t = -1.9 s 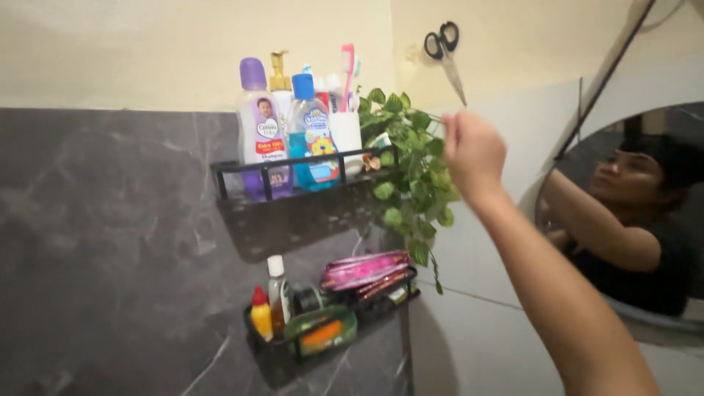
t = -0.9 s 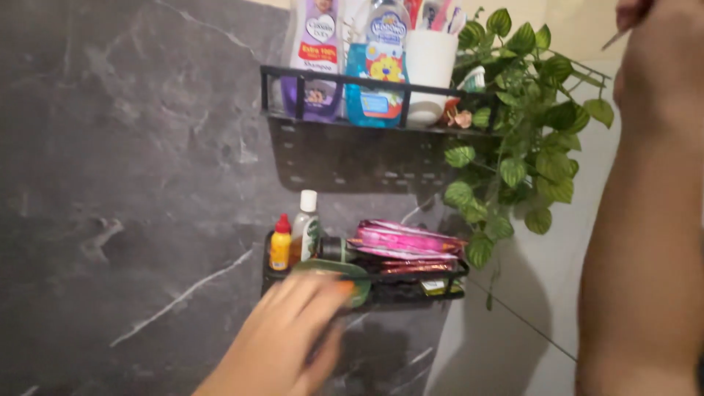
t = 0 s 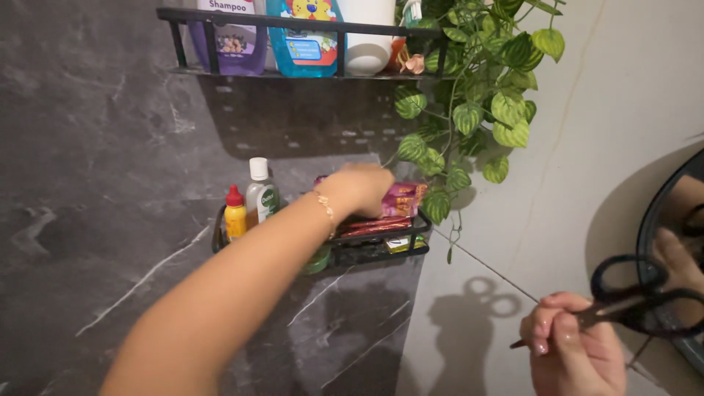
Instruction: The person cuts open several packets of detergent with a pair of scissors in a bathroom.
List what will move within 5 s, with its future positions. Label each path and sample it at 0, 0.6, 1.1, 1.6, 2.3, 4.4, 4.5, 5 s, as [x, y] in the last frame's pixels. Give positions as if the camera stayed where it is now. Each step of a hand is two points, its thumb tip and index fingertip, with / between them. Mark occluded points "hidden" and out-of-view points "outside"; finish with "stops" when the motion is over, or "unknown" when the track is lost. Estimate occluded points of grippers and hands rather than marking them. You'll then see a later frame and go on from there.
black-handled scissors: [611, 311] [558, 310] outside outside outside outside outside outside
strip of pink detergent packets: [394, 200] [370, 199] outside outside outside hidden hidden outside
left hand: [378, 211]/[378, 196] [353, 199]/[385, 186] outside outside unknown
right hand: [569, 321]/[553, 308] [526, 328]/[510, 310] outside outside outside outside outside unknown

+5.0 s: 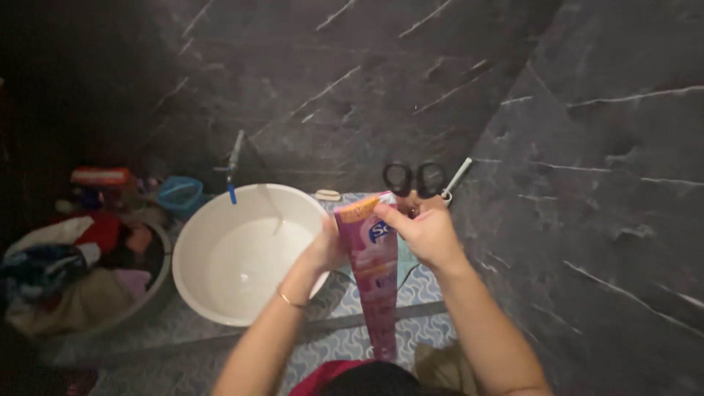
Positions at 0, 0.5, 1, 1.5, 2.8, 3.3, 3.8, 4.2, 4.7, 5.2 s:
black-handled scissors: [414, 191] [427, 204] [379, 281] [377, 269] [449, 299] [464, 308] [446, 296] [442, 291] [448, 290] [439, 284]
strip of pink detergent packets: [372, 247] [326, 248] [333, 258] [332, 249] [362, 276] [351, 271] [361, 276] [374, 288] [379, 290] [385, 290]
left hand: [337, 219]/[380, 194] [327, 230]/[352, 230] [330, 233]/[361, 236] [322, 229]/[350, 220] [356, 286]/[377, 278] [353, 278]/[374, 272] [359, 280]/[382, 275] [378, 295]/[397, 294] [381, 289]/[403, 298] [389, 288]/[403, 300]
right hand: [381, 208]/[383, 200] [422, 213]/[412, 208] [386, 270]/[365, 260] [377, 283]/[381, 267] [499, 311]/[446, 317] [524, 333]/[473, 336] [494, 317]/[459, 326] [494, 304]/[453, 321] [494, 311]/[483, 306] [484, 300]/[477, 306]

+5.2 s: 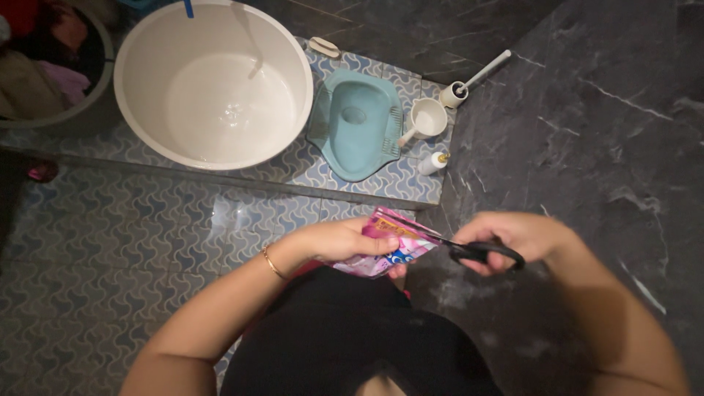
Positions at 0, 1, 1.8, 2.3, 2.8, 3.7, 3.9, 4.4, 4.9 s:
black-handled scissors: [451, 244] [433, 238] [424, 121] [400, 113] [449, 97] [358, 193] [365, 195] [389, 214] [422, 218]
strip of pink detergent packets: [391, 243] [390, 245] [360, 173] [352, 177] [387, 146] [324, 190] [325, 197] [305, 227] [319, 234]
left hand: [396, 243]/[409, 255] [400, 245]/[416, 252] [338, 201]/[362, 178] [335, 240]/[311, 146] [371, 223]/[367, 198] [302, 152]/[299, 151] [297, 178]/[296, 158] [289, 232]/[334, 211] [303, 247]/[353, 233]
right hand: [500, 271]/[486, 270] [480, 256]/[456, 265] [379, 158]/[392, 143] [366, 160]/[371, 136] [413, 86]/[390, 88] [333, 220]/[334, 200] [335, 225]/[334, 208] [396, 221]/[384, 227] [470, 217]/[444, 242]

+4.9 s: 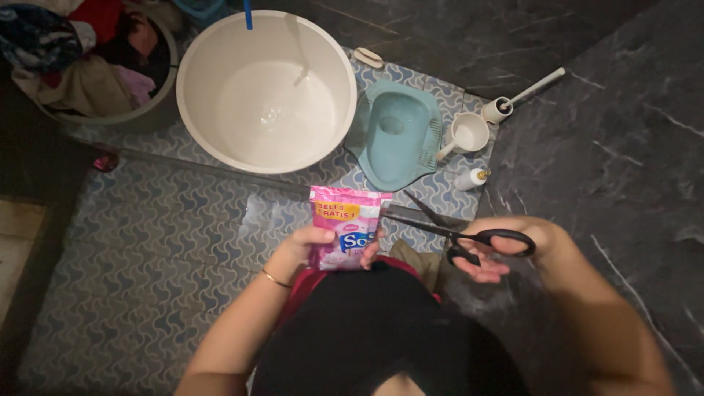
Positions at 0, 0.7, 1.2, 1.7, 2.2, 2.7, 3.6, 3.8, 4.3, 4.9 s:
black-handled scissors: [453, 234] [461, 234] [433, 246] [431, 235] [431, 233] [437, 237] [433, 239] [427, 233] [438, 240] [433, 230]
strip of pink detergent packets: [345, 228] [352, 232] [367, 239] [367, 239] [366, 239] [375, 244] [387, 251] [389, 248] [396, 252] [394, 239]
left hand: [328, 238]/[380, 234] [332, 248]/[386, 238] [349, 255]/[393, 250] [355, 263]/[399, 253] [354, 271]/[397, 260] [361, 277]/[400, 264] [381, 283]/[409, 272] [385, 285]/[409, 274] [388, 283]/[404, 272] [385, 271]/[401, 263]
right hand: [506, 244]/[471, 263] [512, 241]/[462, 266] [489, 257]/[451, 284] [479, 236]/[451, 272] [479, 231]/[456, 268] [481, 239]/[471, 265] [475, 239]/[469, 263] [471, 231]/[458, 257] [476, 251]/[461, 258] [461, 237]/[461, 249]

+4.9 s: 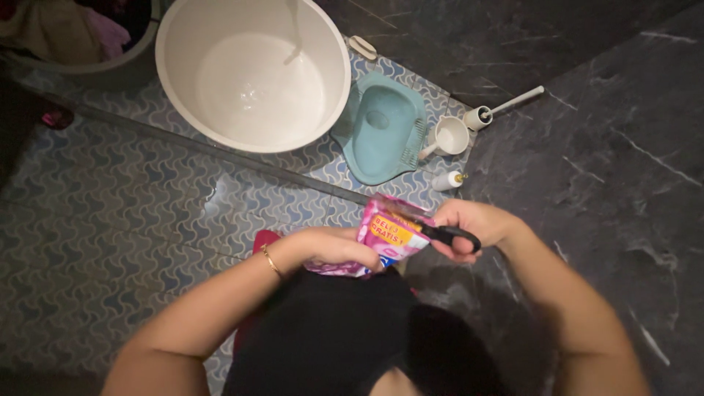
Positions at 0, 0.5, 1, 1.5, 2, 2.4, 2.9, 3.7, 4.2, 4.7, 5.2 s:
black-handled scissors: [429, 231] [396, 193] [396, 196] [416, 182] [425, 184] [440, 156] [427, 174] [424, 142] [517, 207] [480, 255] [475, 249]
strip of pink detergent packets: [387, 236] [338, 179] [350, 189] [360, 171] [369, 171] [376, 139] [373, 114] [365, 173] [355, 199] [370, 210] [392, 238]
left hand: [377, 268]/[391, 261] [359, 176]/[379, 185] [331, 168]/[357, 165] [332, 152]/[371, 153] [370, 175]/[381, 168] [390, 147]/[408, 135] [368, 84]/[403, 83] [345, 178]/[368, 158] [347, 223]/[380, 219] [352, 238]/[385, 236] [373, 269]/[410, 261]
right hand: [459, 241]/[453, 252] [388, 203]/[379, 186] [378, 204]/[379, 200] [393, 189]/[397, 187] [404, 187]/[407, 185] [414, 158]/[419, 154] [398, 184]/[403, 179] [399, 157]/[401, 153] [534, 221]/[477, 227] [539, 274]/[479, 311] [531, 260]/[477, 295]

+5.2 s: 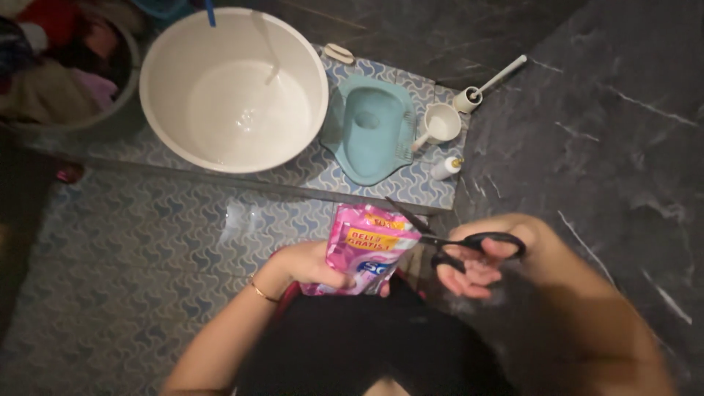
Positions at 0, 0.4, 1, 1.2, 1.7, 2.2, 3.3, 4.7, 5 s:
black-handled scissors: [445, 243] [460, 249] [464, 251] [462, 256] [462, 262] [460, 266] [463, 272] [480, 191] [456, 224]
strip of pink detergent packets: [366, 251] [375, 253] [380, 251] [386, 255] [400, 262] [404, 265] [409, 267] [318, 163] [330, 115]
left hand: [351, 287]/[391, 269] [356, 294]/[396, 273] [368, 289]/[401, 265] [378, 285]/[399, 276] [395, 290]/[394, 294] [404, 293]/[420, 281] [414, 293]/[434, 284] [333, 169]/[359, 182] [353, 141]/[380, 141]
right hand: [498, 244]/[463, 288] [502, 257]/[499, 286] [519, 263]/[509, 286] [518, 268]/[505, 289] [520, 266]/[507, 290] [520, 270]/[504, 304] [510, 306]/[497, 302] [499, 197]/[470, 204] [457, 269]/[465, 224]

